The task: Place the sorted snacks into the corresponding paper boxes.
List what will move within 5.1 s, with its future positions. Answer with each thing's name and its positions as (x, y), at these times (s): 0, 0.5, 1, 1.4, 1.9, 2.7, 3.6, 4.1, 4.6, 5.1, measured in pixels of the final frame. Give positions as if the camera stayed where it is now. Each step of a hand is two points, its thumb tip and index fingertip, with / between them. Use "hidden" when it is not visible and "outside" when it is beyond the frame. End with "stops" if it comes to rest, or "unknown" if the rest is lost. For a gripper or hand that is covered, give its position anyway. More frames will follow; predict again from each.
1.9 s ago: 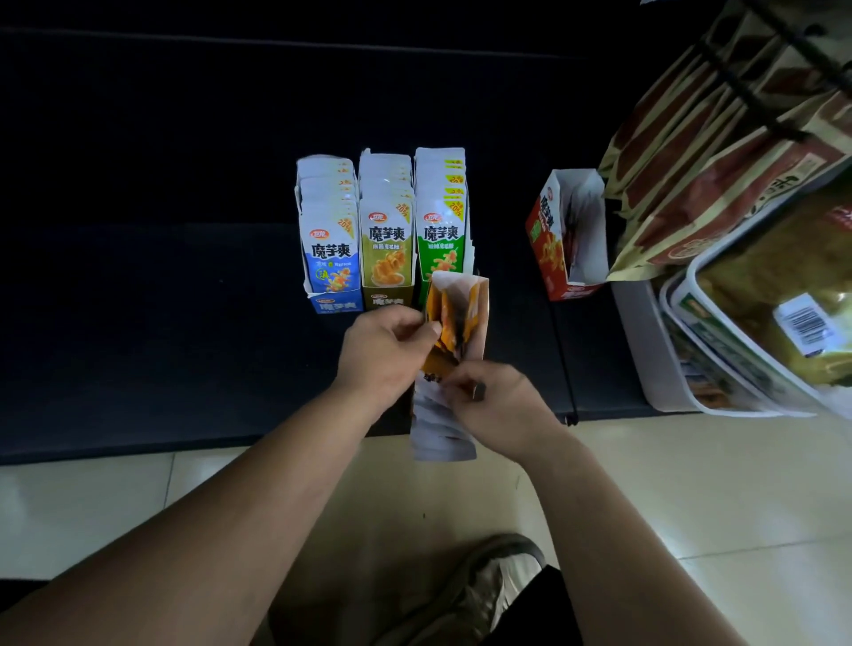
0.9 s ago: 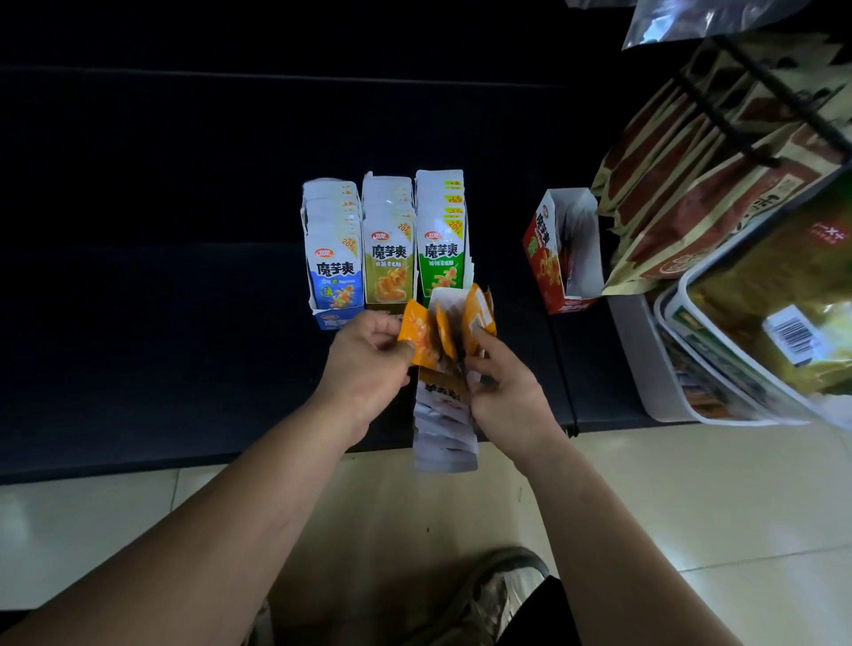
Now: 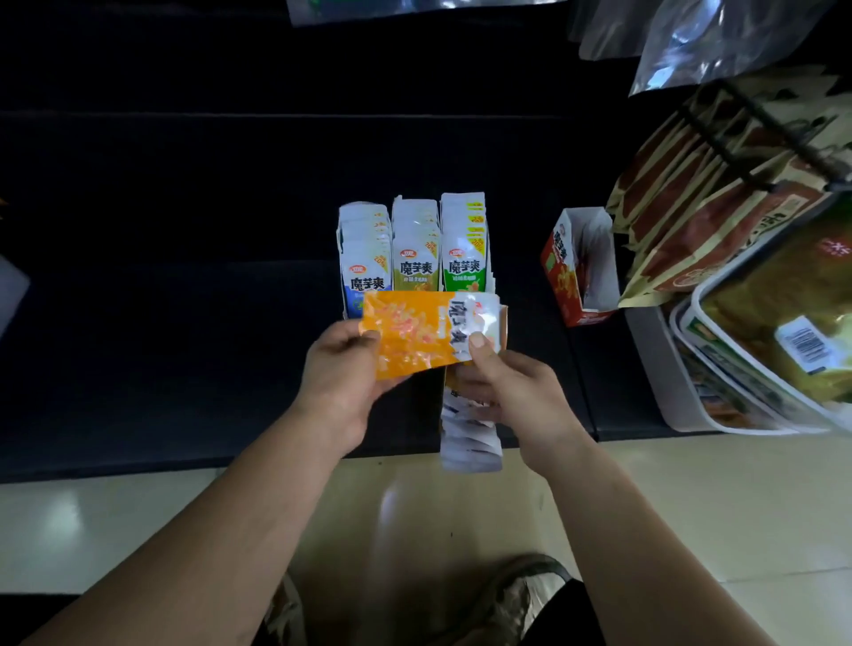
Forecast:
bunch of orange snack packets: (430, 332) (506, 334) (488, 359) (485, 370) (464, 389) (475, 397) hidden hidden hidden hidden
bunch of orange snack packets: (493, 326) (493, 326) (493, 326) (493, 326) (493, 326) (497, 318) (487, 294) (514, 349) (496, 309) (497, 331)
left hand: (372, 334)/(383, 327) (432, 372)/(435, 353) (440, 381)/(448, 370) (450, 378)/(461, 357) (436, 388)/(461, 362) (480, 355)/(474, 340) (430, 314)/(426, 302) (464, 346)/(479, 329) (423, 341)/(460, 317) (446, 405)/(455, 375)
right hand: (473, 342)/(463, 361) (526, 334)/(526, 329) (513, 362)/(514, 347) (511, 387)/(493, 367) (494, 401)/(467, 384) (499, 359)/(493, 342) (500, 326)/(495, 320) (499, 357)/(497, 334) (505, 330)/(497, 318) (525, 358)/(507, 326)

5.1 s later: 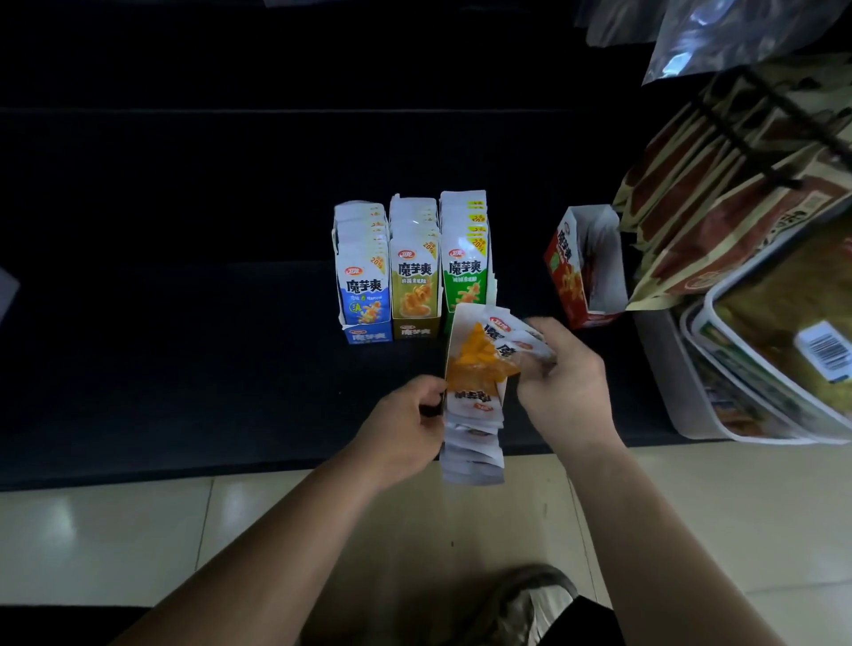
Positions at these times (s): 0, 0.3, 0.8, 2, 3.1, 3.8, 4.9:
orange paper snack box: (475, 373) (476, 371) (475, 377) (482, 382) (492, 380) (525, 321) (512, 279)
bunch of orange snack packets: (495, 349) (488, 362) (473, 376) (480, 373) (492, 373) (523, 316) (510, 271)
left hand: (444, 414)/(454, 382) (450, 401)/(452, 371) (453, 470)/(455, 391) (468, 390)/(470, 350) (482, 393)/(470, 349) (487, 334)/(474, 300) (483, 350)/(473, 324)
right hand: (527, 366)/(509, 332) (523, 369)/(502, 347) (498, 396)/(504, 368) (497, 363)/(504, 326) (514, 392)/(506, 392) (517, 370)/(555, 325) (547, 307)/(562, 297)

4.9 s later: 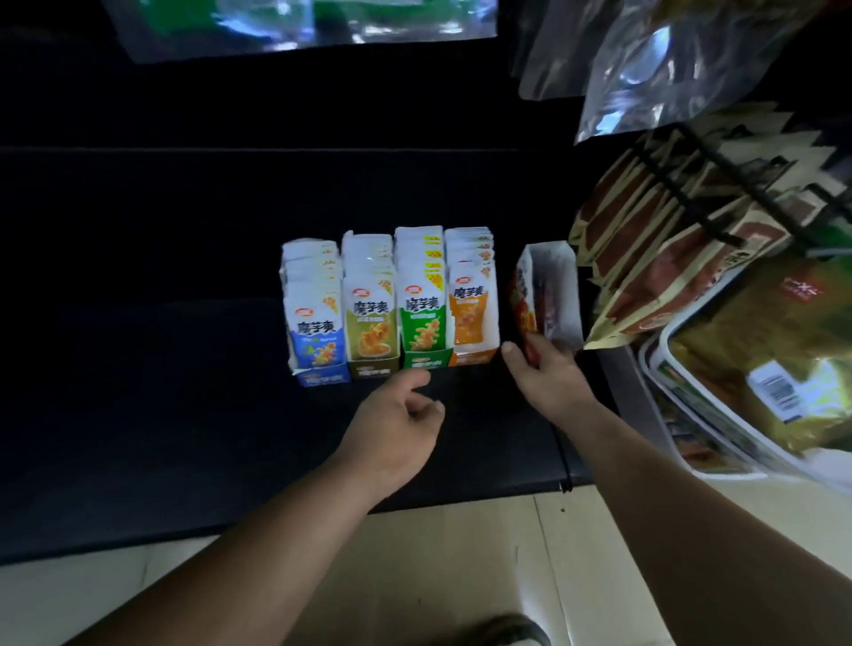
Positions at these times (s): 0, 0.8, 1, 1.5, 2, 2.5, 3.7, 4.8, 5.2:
red paper snack box: (547, 300) (383, 454) (393, 448) (388, 439) (387, 451) (377, 448) stops
red snack packet: hidden (391, 457) (398, 447) (403, 438) (383, 441) (366, 432) (363, 490) (379, 495) (374, 512)
red snack packet: hidden hidden hidden hidden hidden hidden (353, 408) (334, 369) (347, 402)
left hand: (436, 399)/(427, 369) (366, 485)/(365, 474) (390, 463)/(374, 449) (412, 477)/(395, 473) (399, 484)/(391, 478) (328, 447)/(339, 442) (329, 457)/(342, 457) (324, 361)/(316, 373) (305, 384)/(301, 381)
right hand: (505, 345)/(521, 333) (384, 543)/(381, 518) (412, 495)/(416, 466) (423, 501)/(405, 463) (424, 502)/(410, 460) (412, 493)/(419, 452) (363, 453)/(353, 452) (362, 517)/(365, 479) (401, 429)/(403, 424)

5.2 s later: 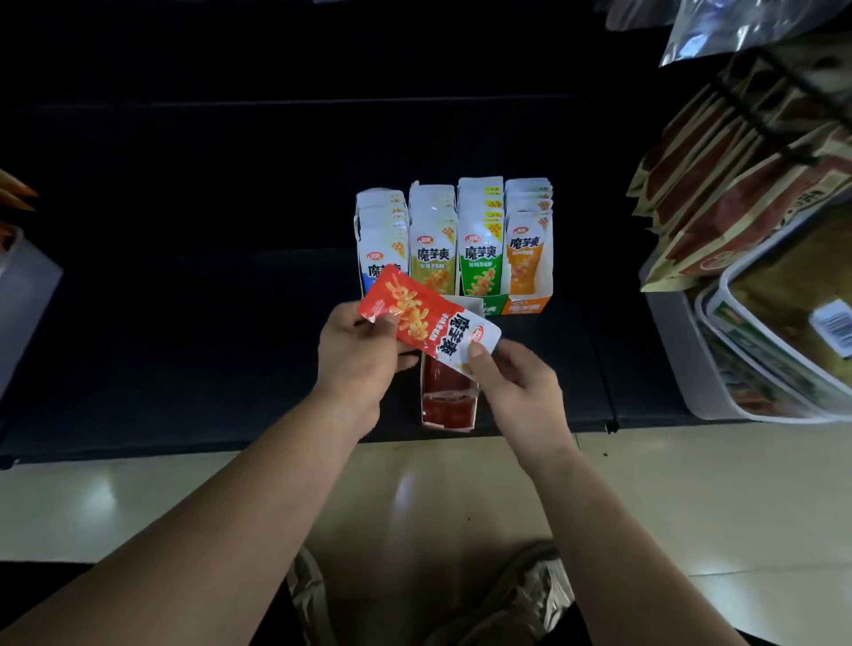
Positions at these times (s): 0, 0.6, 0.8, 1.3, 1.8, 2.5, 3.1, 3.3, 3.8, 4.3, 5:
red paper snack box: (450, 370) (450, 370) (450, 370) (450, 370) (462, 360) (433, 401) (415, 407) stops
red snack packet: (449, 404) (449, 404) (449, 404) (449, 404) (466, 407) hidden hidden hidden hidden hidden hidden
red snack packet: (429, 321) (461, 368) (463, 369) (451, 391) (468, 396) (464, 395) (446, 396) stops
bunch of red snack packets: (449, 374) (449, 374) (449, 374) (449, 374) (459, 356) (424, 399) (414, 416) (412, 416) (430, 429) (432, 432) (429, 424)
left hand: (391, 307)/(386, 306) (423, 392)/(428, 383) (426, 385)/(424, 376) (421, 395)/(447, 393) (414, 359)/(440, 336) (428, 438)/(408, 430) (395, 431)/(405, 404) (400, 432)/(404, 404) (418, 441)/(417, 397) (420, 445)/(412, 399) (425, 476)/(415, 441)
right hand: (473, 348)/(474, 347) (475, 353)/(472, 359) (483, 354)/(466, 348) (457, 396)/(450, 398) (452, 416)/(470, 386) (479, 377)/(489, 370) (458, 387)/(470, 385) (454, 388)/(467, 388) (470, 387)/(469, 389) (475, 389)/(478, 395) (477, 388)/(482, 394)

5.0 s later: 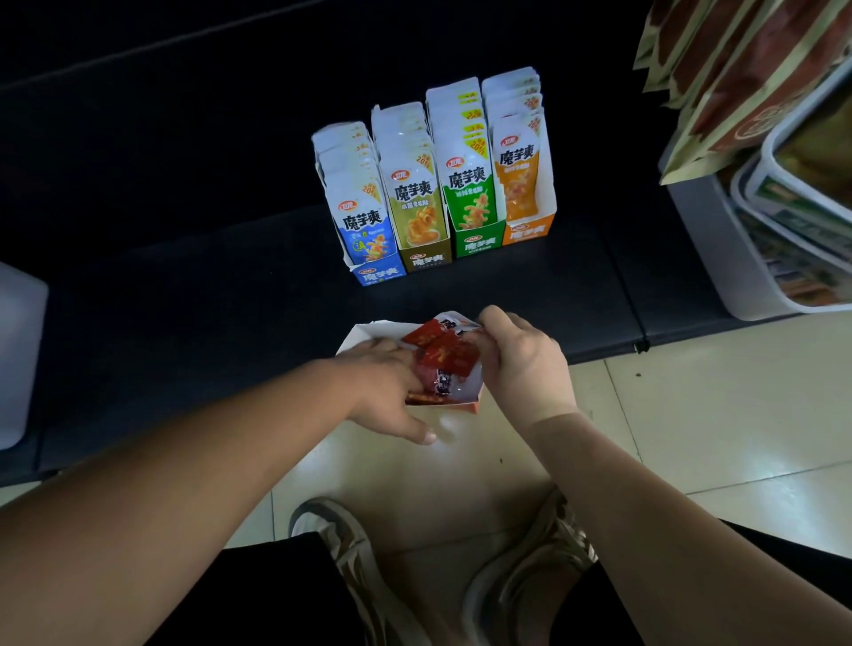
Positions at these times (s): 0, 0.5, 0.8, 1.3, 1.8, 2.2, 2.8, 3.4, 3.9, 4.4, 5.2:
red paper snack box: (410, 365) (409, 364) (409, 365) (406, 366) (389, 373) (385, 358) stops
red snack packet: (446, 341) (444, 340) (445, 341) (442, 346) (435, 343) (427, 326) (428, 327) (424, 332) stops
bunch of red snack packets: (434, 380) (432, 376) (432, 378) (435, 375) (420, 376) (418, 366) (422, 369) (422, 376) (422, 375) (423, 375) (413, 374)
left hand: (440, 433)/(427, 396) (416, 403)/(436, 386) (416, 400)/(436, 385) (433, 423)/(424, 364) (431, 421)/(406, 352) (430, 408)/(409, 341) (439, 413)/(413, 351) (429, 427)/(411, 352) (425, 426)/(412, 347) (427, 424)/(410, 350) (425, 423)/(407, 354)
right hand: (481, 332)/(487, 337) (478, 336)/(487, 339) (475, 337)/(486, 339) (479, 346)/(478, 344) (461, 348)/(448, 341) (446, 322)/(448, 318) (444, 324)/(450, 321) (446, 325)/(446, 318) (443, 331)/(437, 327) (451, 333)/(442, 325) (454, 335)/(449, 324)

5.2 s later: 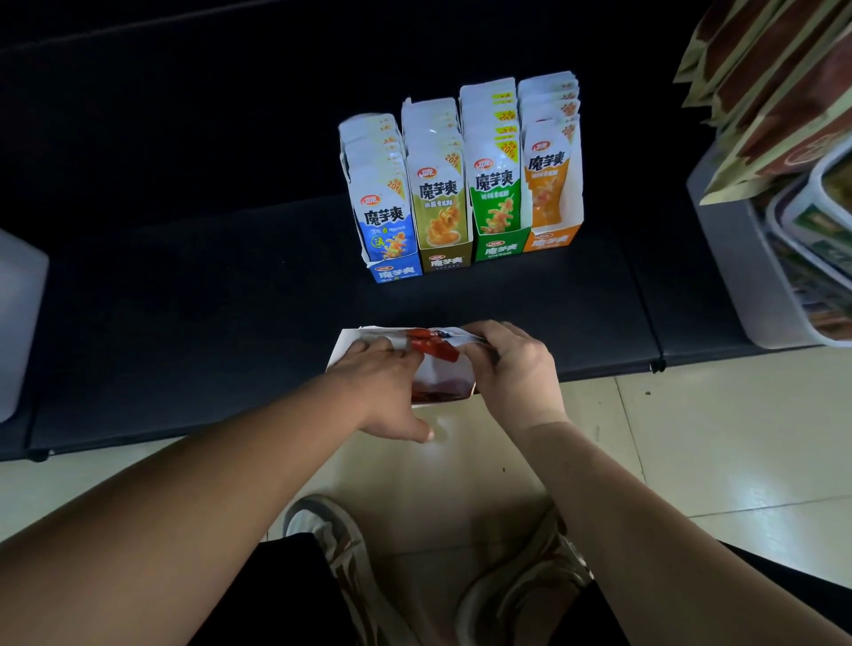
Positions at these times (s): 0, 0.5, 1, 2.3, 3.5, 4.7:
red paper snack box: (402, 366) (406, 367) (441, 345) (449, 313) stops
red snack packet: (441, 342) (446, 347) (478, 338) (481, 354) (476, 339) (469, 347)
bunch of red snack packets: (426, 378) (429, 383) (444, 318) (452, 287) (448, 301) (457, 322)
left hand: (435, 430)/(419, 356) (436, 411)/(415, 398) (442, 327)/(453, 316) (446, 281)/(454, 273) (441, 314)/(451, 299) (429, 313)/(444, 269)
right hand: (472, 342)/(467, 330) (469, 343)/(468, 335) (511, 332)/(501, 326) (479, 361)/(479, 347) (489, 341)/(490, 318) (478, 351)/(486, 330)

